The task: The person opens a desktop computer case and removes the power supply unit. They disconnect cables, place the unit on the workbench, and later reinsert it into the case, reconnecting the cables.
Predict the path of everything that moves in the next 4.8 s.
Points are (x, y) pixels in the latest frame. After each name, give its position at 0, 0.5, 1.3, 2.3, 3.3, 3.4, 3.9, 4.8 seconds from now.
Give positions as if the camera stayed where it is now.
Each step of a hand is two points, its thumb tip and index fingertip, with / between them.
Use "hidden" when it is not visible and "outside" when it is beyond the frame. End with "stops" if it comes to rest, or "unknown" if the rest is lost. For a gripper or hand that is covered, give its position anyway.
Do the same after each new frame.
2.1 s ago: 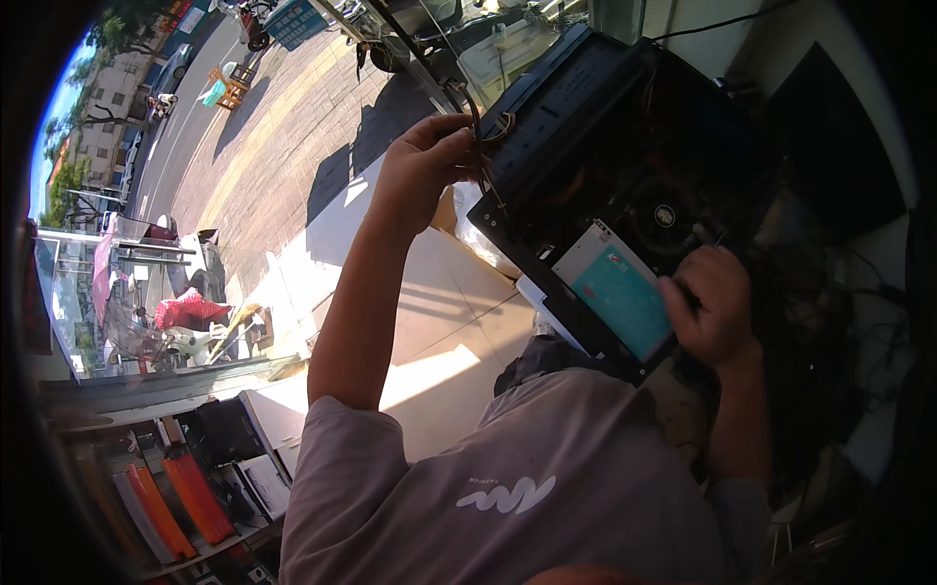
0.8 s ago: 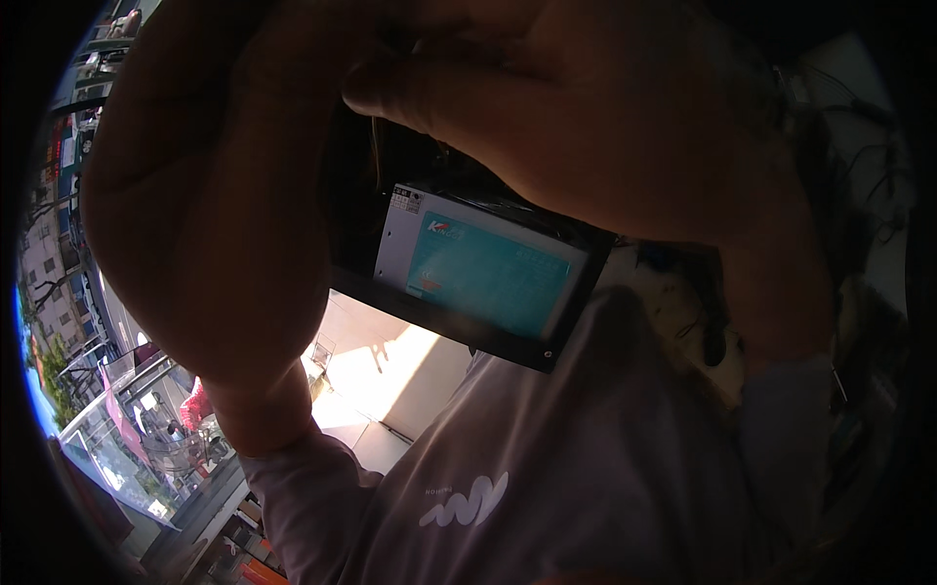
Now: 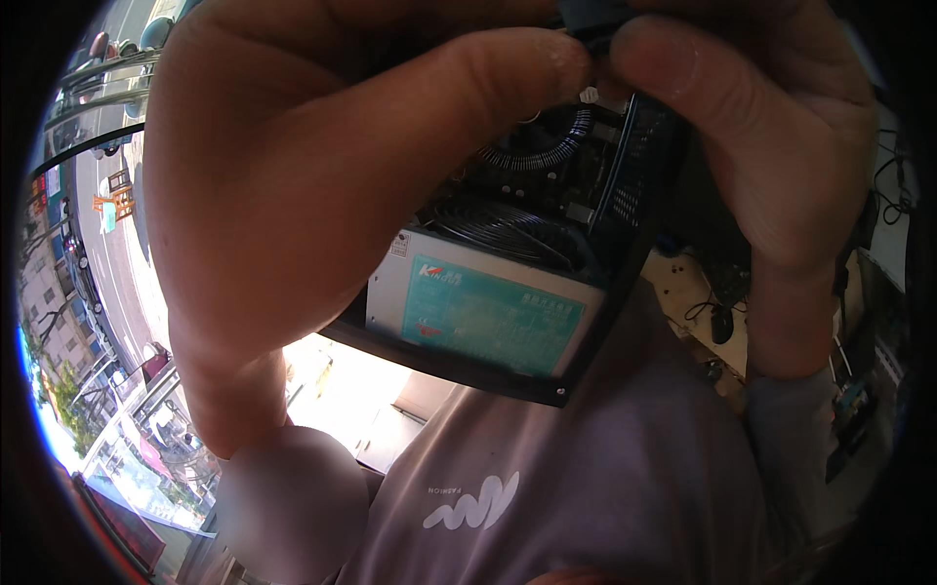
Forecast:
yellow and black power supply cable: (593, 29) (388, 92) (411, 111) hidden hidden hidden hidden hidden
left hand: (486, 55)/(519, 10) (514, 161)/(520, 161) (533, 182)/(532, 189) (517, 174)/(523, 183) (538, 183)/(526, 188) (539, 184)/(527, 189) (545, 183)/(534, 191) (563, 192)/(564, 194)
right hand: (672, 77)/(627, 51) (761, 184)/(749, 150) (728, 253)/(737, 243) (702, 254)/(705, 241) (692, 259)/(693, 245) (691, 259)/(692, 245) (688, 259)/(689, 244) (680, 261)/(683, 248)

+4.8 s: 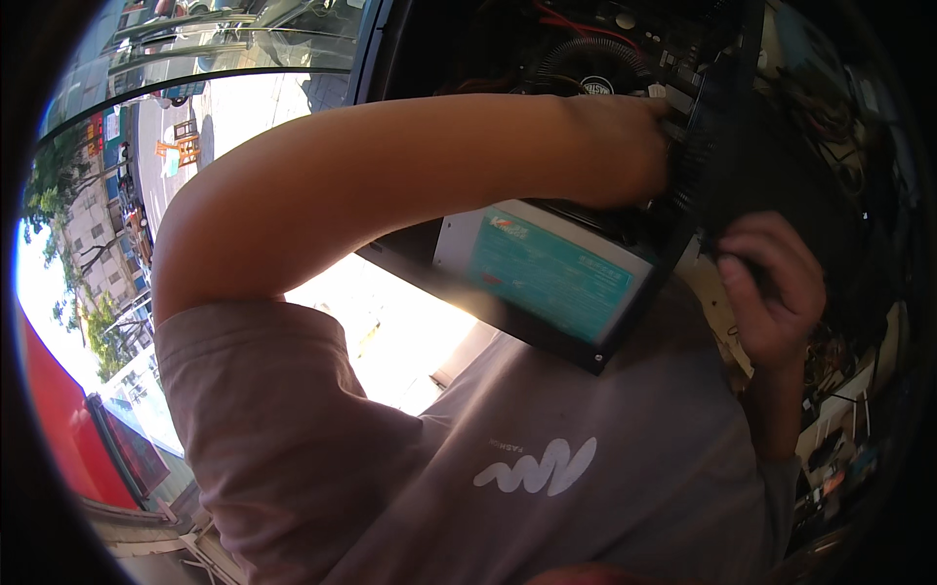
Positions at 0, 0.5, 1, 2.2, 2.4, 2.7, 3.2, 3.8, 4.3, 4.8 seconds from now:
yellow and black power supply cable: hidden hidden hidden (500, 35) (523, 59) (476, 84) (482, 84) hidden hidden hidden
left hand: (623, 180)/(624, 183) (619, 178)/(619, 182) (607, 167)/(615, 174) (581, 136)/(590, 141) (586, 157)/(588, 159) (589, 170)/(600, 177) (596, 172)/(604, 177) (602, 177)/(593, 182) (606, 174)/(597, 176) (606, 177)/(600, 178)
right hand: (726, 260)/(730, 246) (719, 264)/(722, 246) (676, 285)/(668, 235) (674, 289)/(667, 238) (672, 290)/(664, 239) (667, 295)/(660, 241) (668, 292)/(660, 239) (674, 291)/(665, 237) stops

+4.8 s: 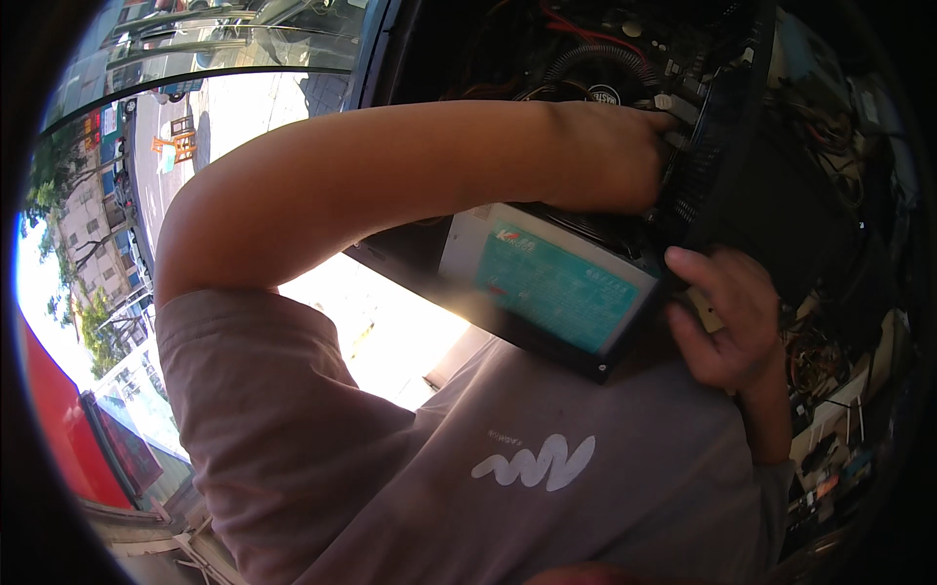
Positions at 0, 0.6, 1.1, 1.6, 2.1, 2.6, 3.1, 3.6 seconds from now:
yellow and black power supply cable: hidden (541, 73) (709, 160) (675, 159) (611, 163) (484, 91) (491, 112) (509, 113)
left hand: (607, 185)/(600, 186) (611, 176)/(620, 172) (643, 145)/(671, 109) (687, 228)/(724, 127) (588, 145)/(609, 143) (572, 166)/(584, 173) (580, 178)/(578, 183) (585, 183)/(579, 187)
right hand: (676, 303)/(667, 249) (668, 304)/(662, 253) (711, 181)/(717, 123) (663, 193)/(689, 131) (778, 196)/(794, 158) (741, 262)/(751, 251) (735, 262)/(746, 249) (733, 259)/(744, 247)

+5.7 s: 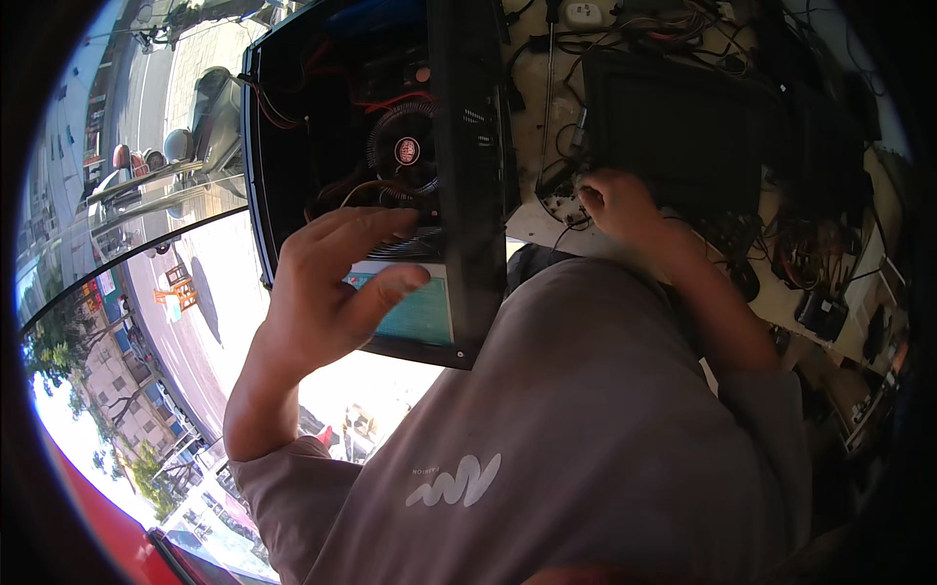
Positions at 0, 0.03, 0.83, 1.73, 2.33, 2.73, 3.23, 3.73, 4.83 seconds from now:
black desktop computer case: (381, 175) (381, 175) (377, 135) (379, 126) (381, 136) stops
black mains power cord: hidden hidden (556, 188) (537, 165) (542, 209) stops
black cable with plug: hidden hidden hidden hidden (539, 47) (539, 47) (539, 47) (539, 47) (515, 49)
left hand: (428, 266)/(413, 217) (446, 308)/(414, 240) (460, 202)/(440, 187) (452, 189)/(437, 181) (447, 153)/(431, 180) (453, 149)/(433, 172) (331, 227)/(319, 237) (335, 235)/(334, 265) (326, 246)/(345, 266)
right hand: (579, 193)/(579, 185) (575, 197)/(575, 190) (546, 143)/(548, 139) (562, 141)/(536, 136) (541, 225)/(542, 211) (533, 228)/(545, 214) (528, 231)/(538, 215) (523, 234)/(533, 221) (524, 63)/(521, 59)

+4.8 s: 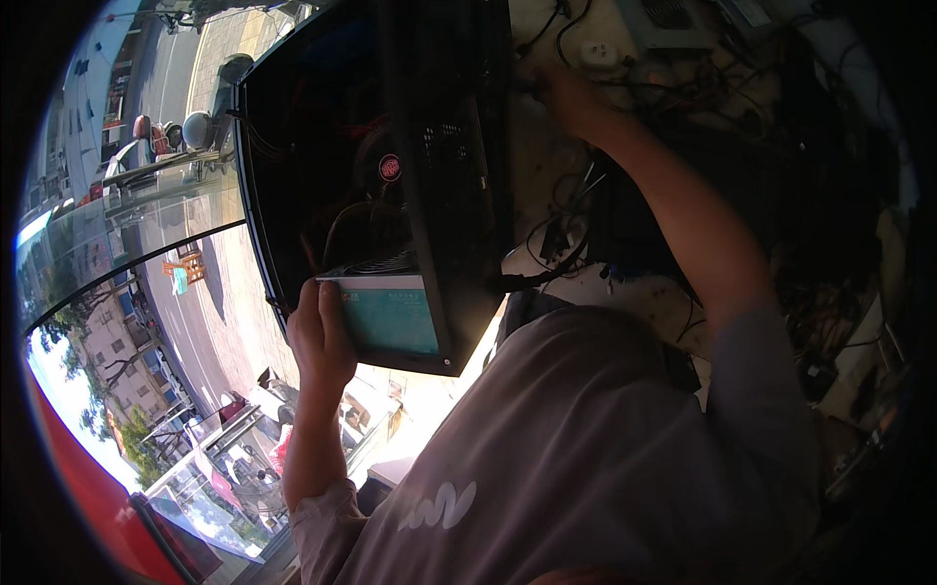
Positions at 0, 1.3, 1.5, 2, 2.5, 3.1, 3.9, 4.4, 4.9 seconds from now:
black desktop computer case: (381, 183) (373, 194) (371, 189) (357, 206) (343, 230) (384, 208) (390, 195) (410, 202) (408, 199)
black cable with plug: (530, 88) (507, 175) (497, 173) (510, 184) (510, 184) hidden hidden hidden hidden
left hand: (323, 283)/(339, 298) (330, 280)/(337, 304) (328, 275)/(339, 299) (323, 287)/(325, 269) (296, 344)/(269, 343) (385, 288)/(375, 267) (399, 286)/(381, 261) (402, 296)/(396, 283) (399, 301)/(374, 279)
right hand: (540, 98)/(539, 93) (491, 174)/(514, 183) (483, 176)/(501, 179) (591, 184)/(594, 182) (561, 252)/(560, 246) (529, 276)/(546, 196) (576, 259)/(581, 196) (668, 241)/(659, 188) (682, 233)/(655, 194)

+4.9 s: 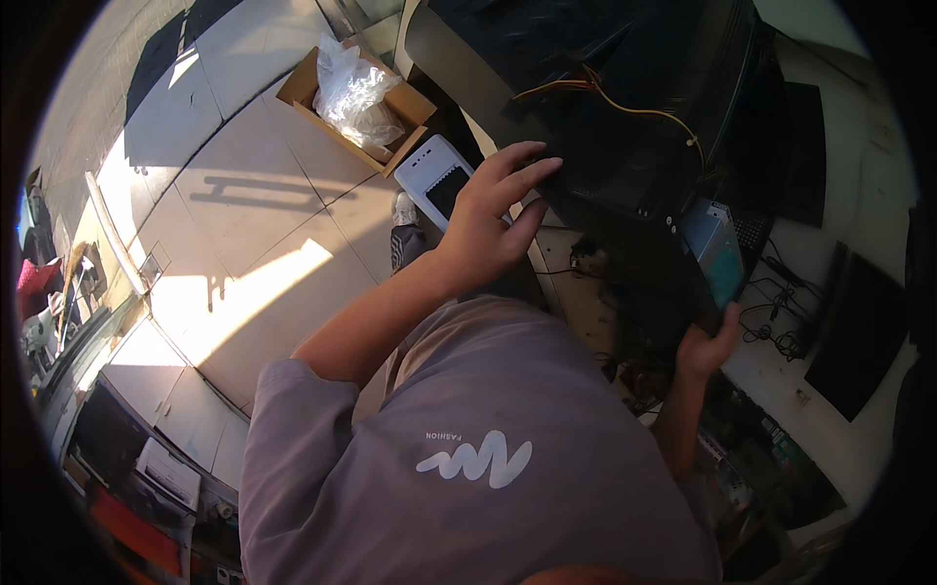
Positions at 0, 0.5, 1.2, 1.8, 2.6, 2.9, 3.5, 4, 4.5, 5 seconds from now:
black desktop computer case: (608, 132) (625, 127) (665, 124) (630, 93) (623, 98) stops
left hand: (538, 203)/(553, 160) (607, 243)/(622, 155) (612, 218)/(606, 128) (573, 212)/(571, 138) (411, 224)/(415, 200) (467, 273)/(471, 254) (486, 295)/(494, 287) (457, 302)/(466, 294) (459, 299)/(467, 291) (449, 299)/(456, 290)
right hand: (736, 308)/(723, 283) (722, 304)/(716, 272) (699, 297)/(693, 265) (682, 286)/(674, 255) (596, 319)/(585, 313) (551, 330)/(542, 325) (564, 337)/(557, 332) (562, 330)/(554, 324) (552, 331)/(545, 327) (484, 375)/(464, 367)

